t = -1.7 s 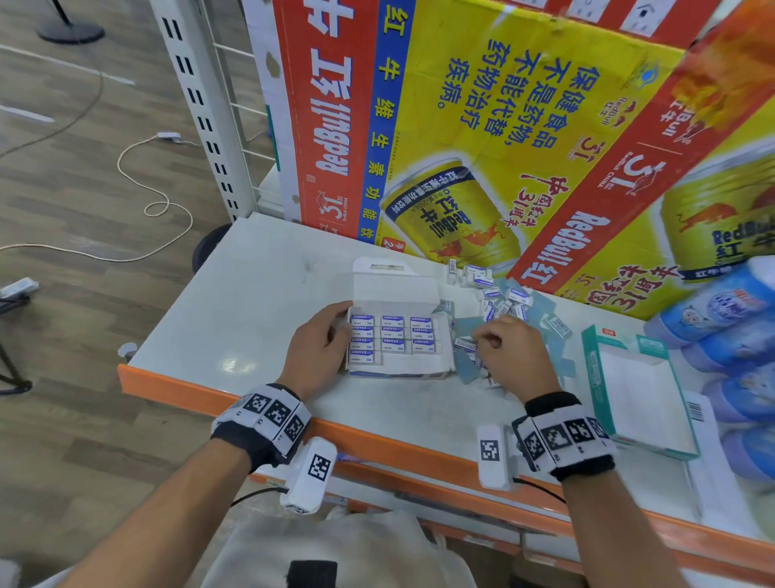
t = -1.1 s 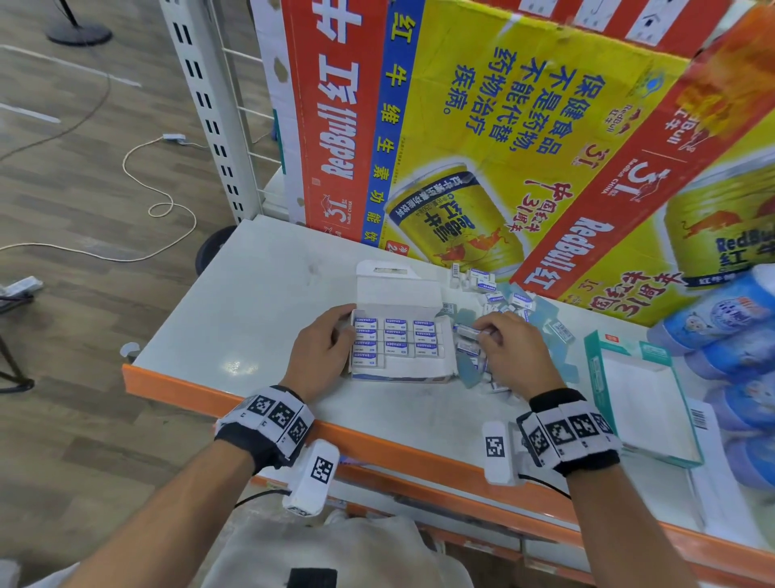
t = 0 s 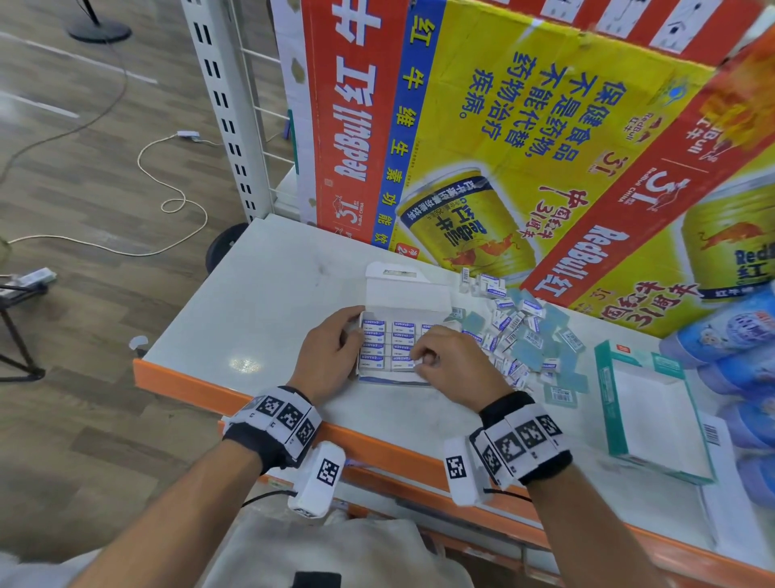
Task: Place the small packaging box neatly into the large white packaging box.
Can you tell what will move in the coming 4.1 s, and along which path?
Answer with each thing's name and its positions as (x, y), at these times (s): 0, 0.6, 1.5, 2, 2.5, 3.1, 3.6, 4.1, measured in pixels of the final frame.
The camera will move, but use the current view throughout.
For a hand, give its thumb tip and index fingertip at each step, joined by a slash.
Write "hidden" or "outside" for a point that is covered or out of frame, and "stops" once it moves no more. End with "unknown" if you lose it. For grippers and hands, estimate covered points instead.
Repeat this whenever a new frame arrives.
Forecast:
small blue-and-white box: hidden hidden (469, 316) (452, 337) (435, 366) stops
right hand: (423, 365)/(415, 362) (450, 336)/(440, 339) (482, 328)/(462, 303) (464, 350)/(466, 344) (445, 368)/(443, 362) (442, 359)/(440, 364) (495, 331)/(491, 309) (475, 311)/(471, 308)

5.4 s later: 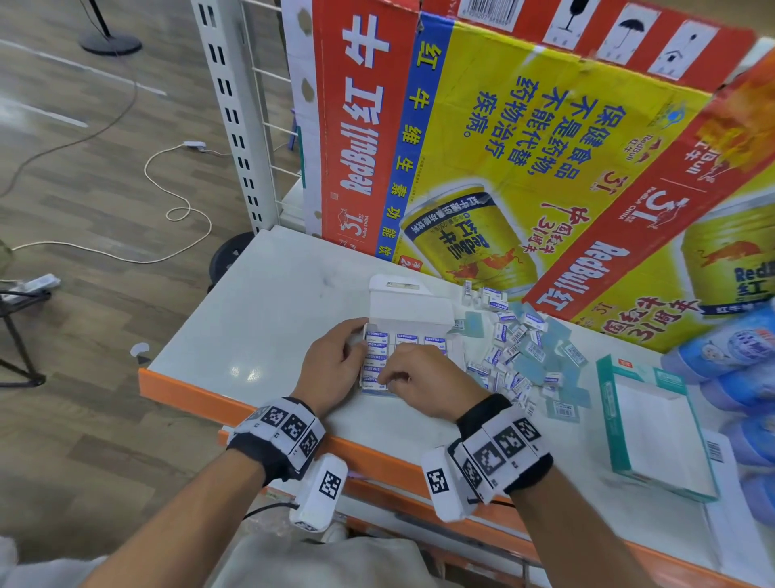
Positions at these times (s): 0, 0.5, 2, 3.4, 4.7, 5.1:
small blue-and-white box: hidden hidden (462, 339) (425, 340) (405, 389) (406, 388)
right hand: (391, 378)/(377, 377) (392, 374)/(379, 377) (459, 351)/(459, 335) (425, 342)/(408, 326) (421, 382)/(413, 386) (455, 357)/(456, 369)

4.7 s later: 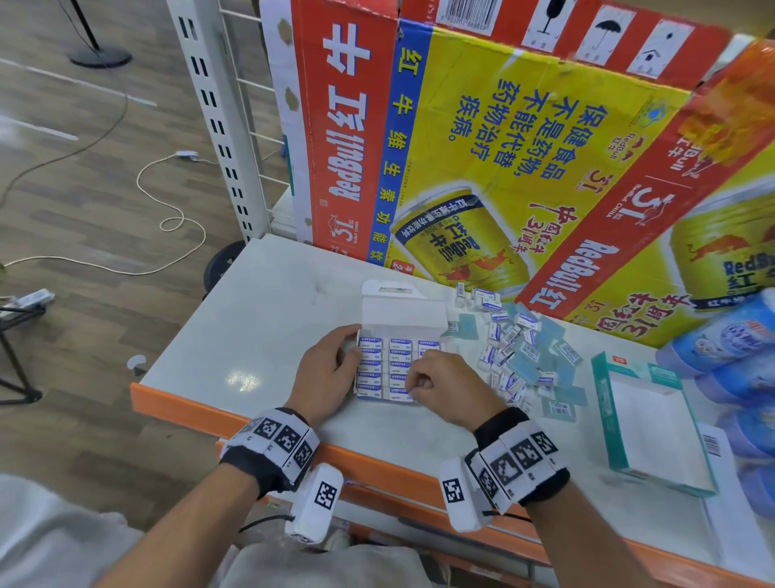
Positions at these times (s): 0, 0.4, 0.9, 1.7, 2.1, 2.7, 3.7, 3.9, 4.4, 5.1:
small blue-and-white box: hidden hidden (492, 386) (466, 360) (446, 368) (434, 391) stops
small blue-and-white box: hidden hidden hidden hidden hidden hidden (491, 357) (492, 358) (473, 337) (380, 344)
right hand: (416, 387)/(407, 391) (449, 361)/(450, 372) (490, 398)/(477, 371) (473, 369)/(453, 351) (450, 379)/(446, 359) (456, 380)/(441, 388) (512, 357)/(484, 345) (512, 357)/(492, 352) (489, 331)/(471, 328) (386, 346)/(384, 335)

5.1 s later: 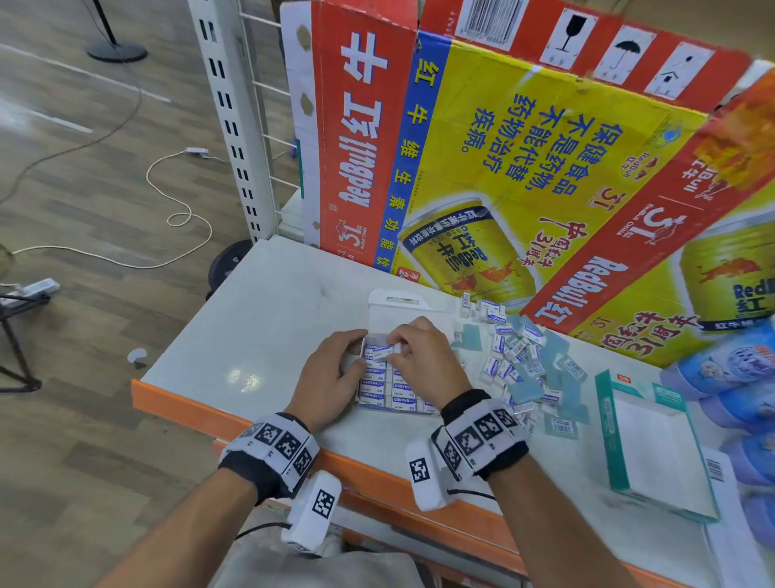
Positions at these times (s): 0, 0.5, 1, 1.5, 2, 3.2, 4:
small blue-and-white box: hidden hidden hidden (491, 368) (490, 360) (406, 352) (406, 352)
right hand: (389, 354)/(387, 342) (382, 351)/(382, 345) (414, 332)/(403, 327) (493, 376)/(482, 355) (486, 370)/(479, 353) (423, 351)/(403, 344) (483, 318)/(464, 296)

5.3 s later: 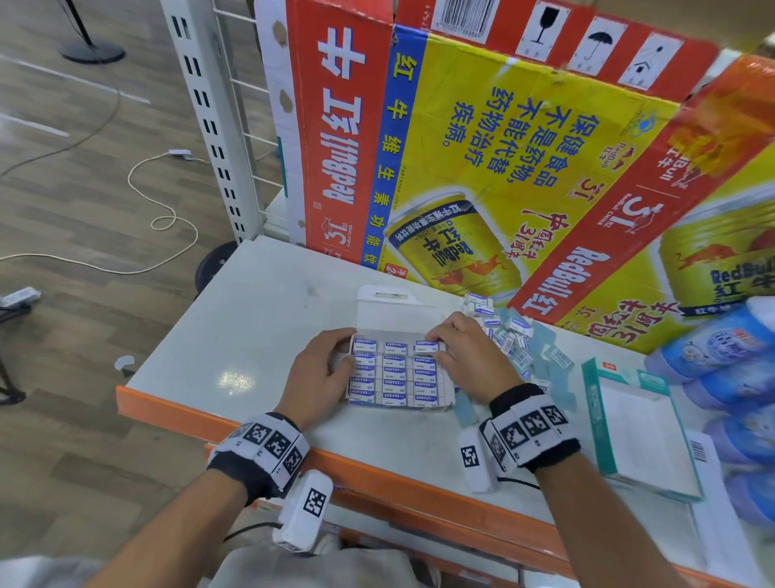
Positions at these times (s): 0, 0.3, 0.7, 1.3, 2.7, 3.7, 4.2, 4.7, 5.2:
small blue-and-white box: hidden hidden hidden (476, 319) (375, 354) (365, 357) stops
small blue-and-white box: hidden hidden hidden hidden hidden hidden (479, 343) (477, 340) (403, 357)
right hand: (433, 349)/(426, 336) (433, 349)/(424, 339) (435, 335)/(433, 333) (481, 325)/(469, 310) (369, 361)/(372, 347) (407, 349)/(392, 348) (485, 346)/(473, 331) (453, 339)/(465, 337) (411, 365)/(410, 349)

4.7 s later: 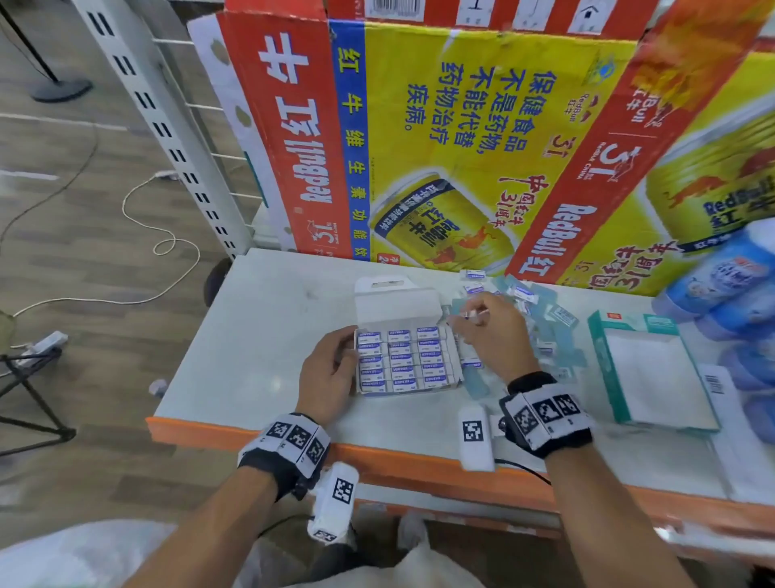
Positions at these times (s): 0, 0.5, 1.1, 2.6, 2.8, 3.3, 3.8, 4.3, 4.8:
small blue-and-white box: (475, 315) (406, 344) (399, 348) stops
small blue-and-white box: hidden hidden hidden (468, 330) (458, 333) (449, 329) (431, 344) stops
right hand: (451, 318)/(463, 314) (415, 350)/(412, 335) (409, 349)/(416, 342) (462, 338)/(465, 326) (454, 339)/(454, 330) (444, 334)/(441, 323) (443, 346)/(439, 344) (463, 328)/(457, 330) (541, 358)/(530, 343)

